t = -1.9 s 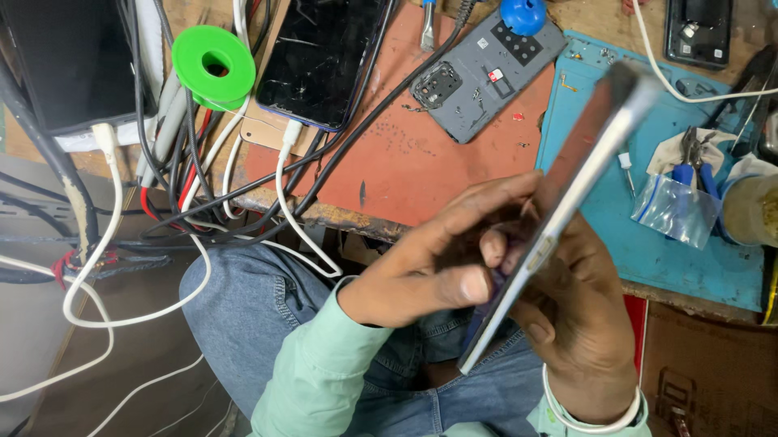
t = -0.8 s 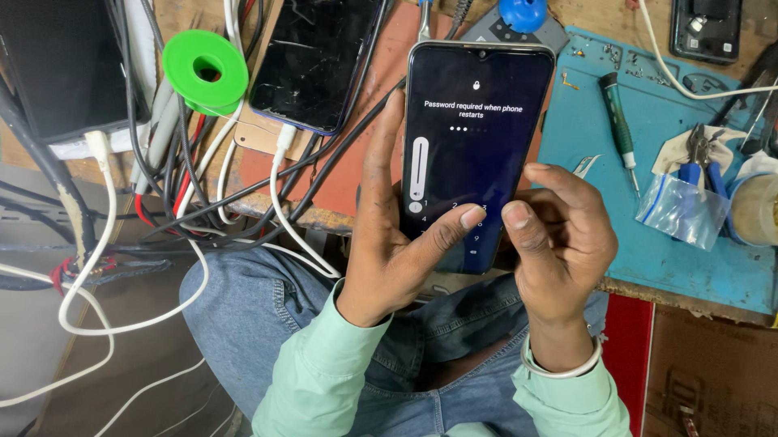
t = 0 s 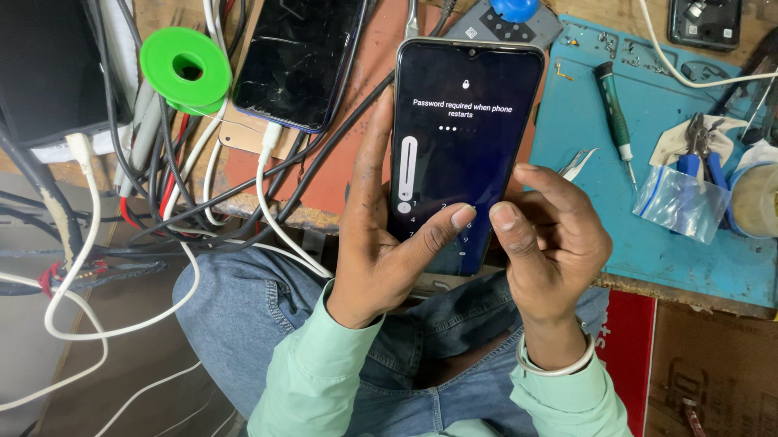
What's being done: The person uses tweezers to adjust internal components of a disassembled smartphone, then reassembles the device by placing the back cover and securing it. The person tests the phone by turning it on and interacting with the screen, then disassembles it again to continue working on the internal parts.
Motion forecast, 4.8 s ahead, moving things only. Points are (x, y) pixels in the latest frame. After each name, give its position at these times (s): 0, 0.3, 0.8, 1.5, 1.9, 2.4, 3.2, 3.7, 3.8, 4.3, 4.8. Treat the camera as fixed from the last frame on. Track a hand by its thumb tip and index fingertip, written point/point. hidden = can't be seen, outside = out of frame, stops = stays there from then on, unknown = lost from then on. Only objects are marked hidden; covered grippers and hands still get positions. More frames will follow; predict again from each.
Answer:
smartphone with back cover removed: (458, 158) (452, 160) (451, 181) (460, 184) (454, 182) (429, 157) (433, 156) (433, 173) (430, 168) (394, 162) (390, 168)
left hand: (466, 214)/(385, 106) (454, 219)/(381, 101) (450, 237)/(405, 107) (459, 243)/(413, 108) (456, 243)/(410, 107) (333, 209)/(355, 97) (345, 221)/(352, 104) (376, 189)/(394, 146) (372, 186)/(394, 153) (405, 188)/(362, 117) (407, 191)/(361, 118)
right hand: (503, 210)/(525, 175) (527, 208)/(532, 172) (526, 203)/(513, 193) (535, 204)/(520, 199) (533, 203)/(516, 197) (474, 268)/(486, 206) (474, 265)/(485, 201) (484, 272)/(496, 210) (484, 270)/(505, 210) (478, 264)/(506, 205) (537, 213)/(549, 197)

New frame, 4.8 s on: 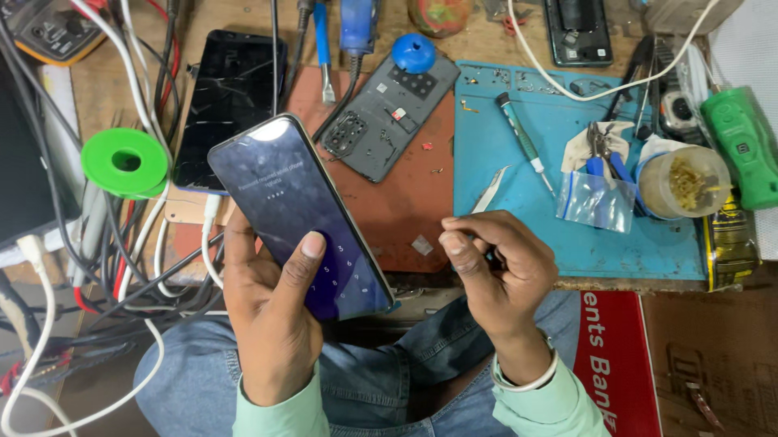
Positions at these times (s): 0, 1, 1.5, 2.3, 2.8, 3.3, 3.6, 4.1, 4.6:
smartphone with back cover removed: (304, 221) (329, 241) (297, 257) (309, 253) (322, 239) (321, 241) (328, 243) (325, 250) (317, 240)
left hand: (319, 239)/(273, 183) (352, 272)/(307, 188) (246, 279)/(329, 207) (303, 282)/(302, 190) (354, 271)/(264, 181) (366, 267)/(252, 191) (379, 277)/(265, 189) (366, 272)/(278, 184) (351, 265)/(280, 181)
right hand: (446, 237)/(454, 220) (445, 242)/(450, 238) (444, 243)/(443, 235) (450, 244)/(445, 238) (424, 315)/(425, 281) (427, 327)/(432, 297) (416, 325)/(424, 279) (379, 291)/(420, 200) (352, 279)/(398, 182)

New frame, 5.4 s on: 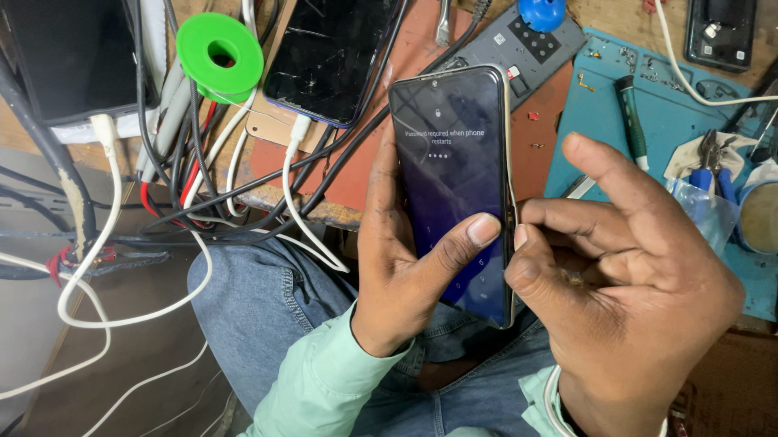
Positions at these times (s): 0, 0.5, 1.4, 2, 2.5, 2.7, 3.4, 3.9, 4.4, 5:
smartphone with back cover removed: (455, 198) (467, 203) (464, 201) (462, 201) (467, 202) (467, 196) (485, 202) (489, 208) stops
left hand: (488, 223)/(409, 117) (493, 226)/(427, 120) (494, 235)/(406, 125) (495, 235)/(403, 124) (497, 246)/(410, 124) (497, 241)/(414, 117) (506, 250)/(442, 121) (506, 257)/(445, 127) stops
right hand: (509, 229)/(588, 140) (522, 227)/(593, 143) (521, 241)/(534, 205) (518, 246)/(541, 207) (532, 241)/(524, 213) (559, 233)/(539, 212) (548, 227)/(540, 209) (562, 233)/(549, 213) stops

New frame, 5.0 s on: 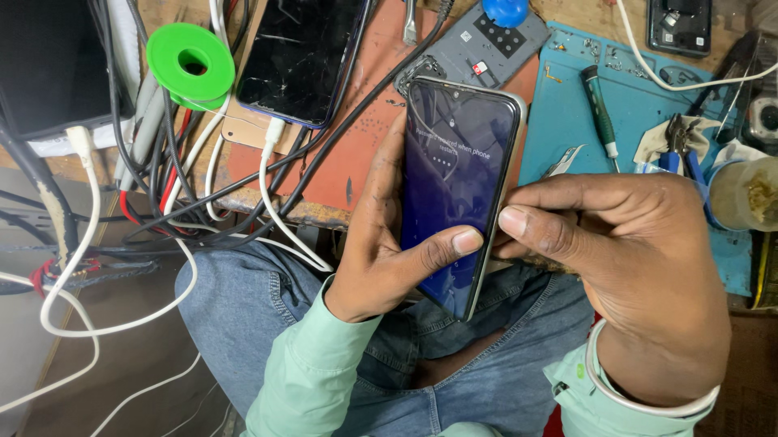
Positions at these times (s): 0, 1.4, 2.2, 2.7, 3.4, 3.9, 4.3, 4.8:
smartphone with back cover removed: (456, 197) (456, 195) (416, 178) (416, 179) (464, 203) (501, 211) (509, 223) (499, 247)
right hand: (523, 212)/(514, 195) (522, 216)/(513, 195) (491, 286)/(496, 239) (488, 316)/(499, 265) (507, 251)/(590, 149) (563, 201)/(611, 131) (601, 199)/(603, 166) (638, 184)/(616, 158)

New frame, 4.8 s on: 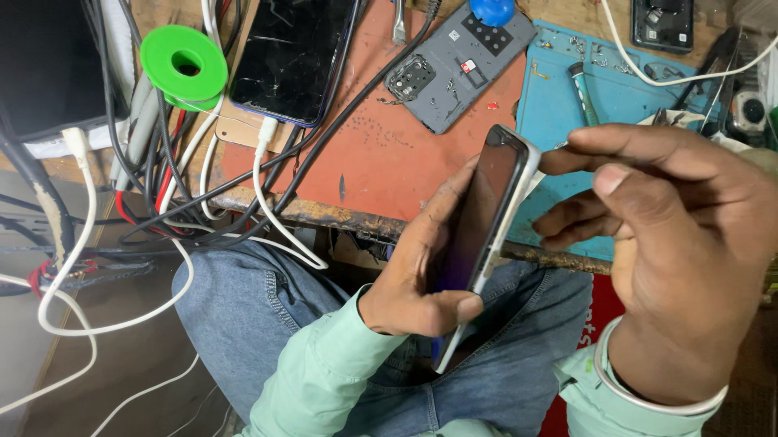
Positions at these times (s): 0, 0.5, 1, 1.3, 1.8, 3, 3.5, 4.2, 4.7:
smartphone with back cover removed: (486, 237) (442, 187) (450, 192) (441, 183) (436, 185) (429, 194) (420, 191) stops
left hand: (469, 308)/(475, 167) (462, 232)/(391, 130) (373, 206)/(357, 155) (365, 200)/(363, 168) (360, 205)/(365, 178) (393, 215)/(380, 188) (385, 210)/(377, 185) stops
right hand: (614, 171)/(594, 147) (481, 271)/(521, 211) (503, 209)/(514, 178) (462, 210)/(475, 162) (451, 200)/(453, 170) (436, 211)/(448, 184) (428, 204)/(436, 185) (432, 200)/(433, 187) (434, 200)/(439, 181)

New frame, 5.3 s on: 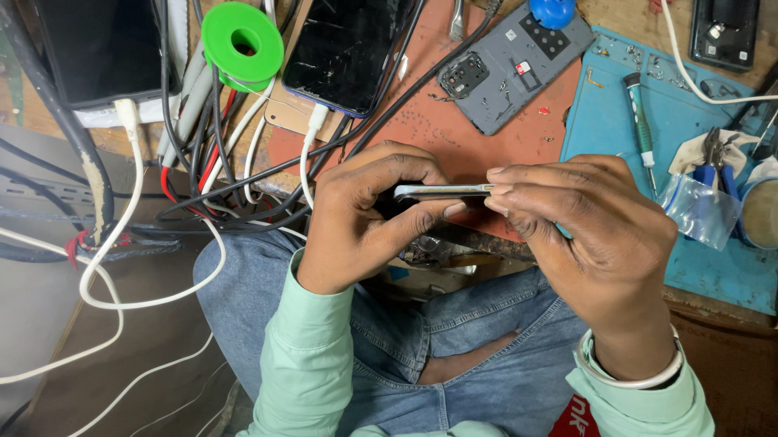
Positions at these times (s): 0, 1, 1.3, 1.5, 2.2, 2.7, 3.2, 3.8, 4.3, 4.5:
right hand: (498, 206)/(504, 190) (504, 206)/(509, 190) (529, 188)/(531, 146) (520, 187)/(504, 117) (498, 182)/(461, 114) (499, 180)/(464, 95) (499, 175)/(456, 91) (508, 179)/(462, 89) stops

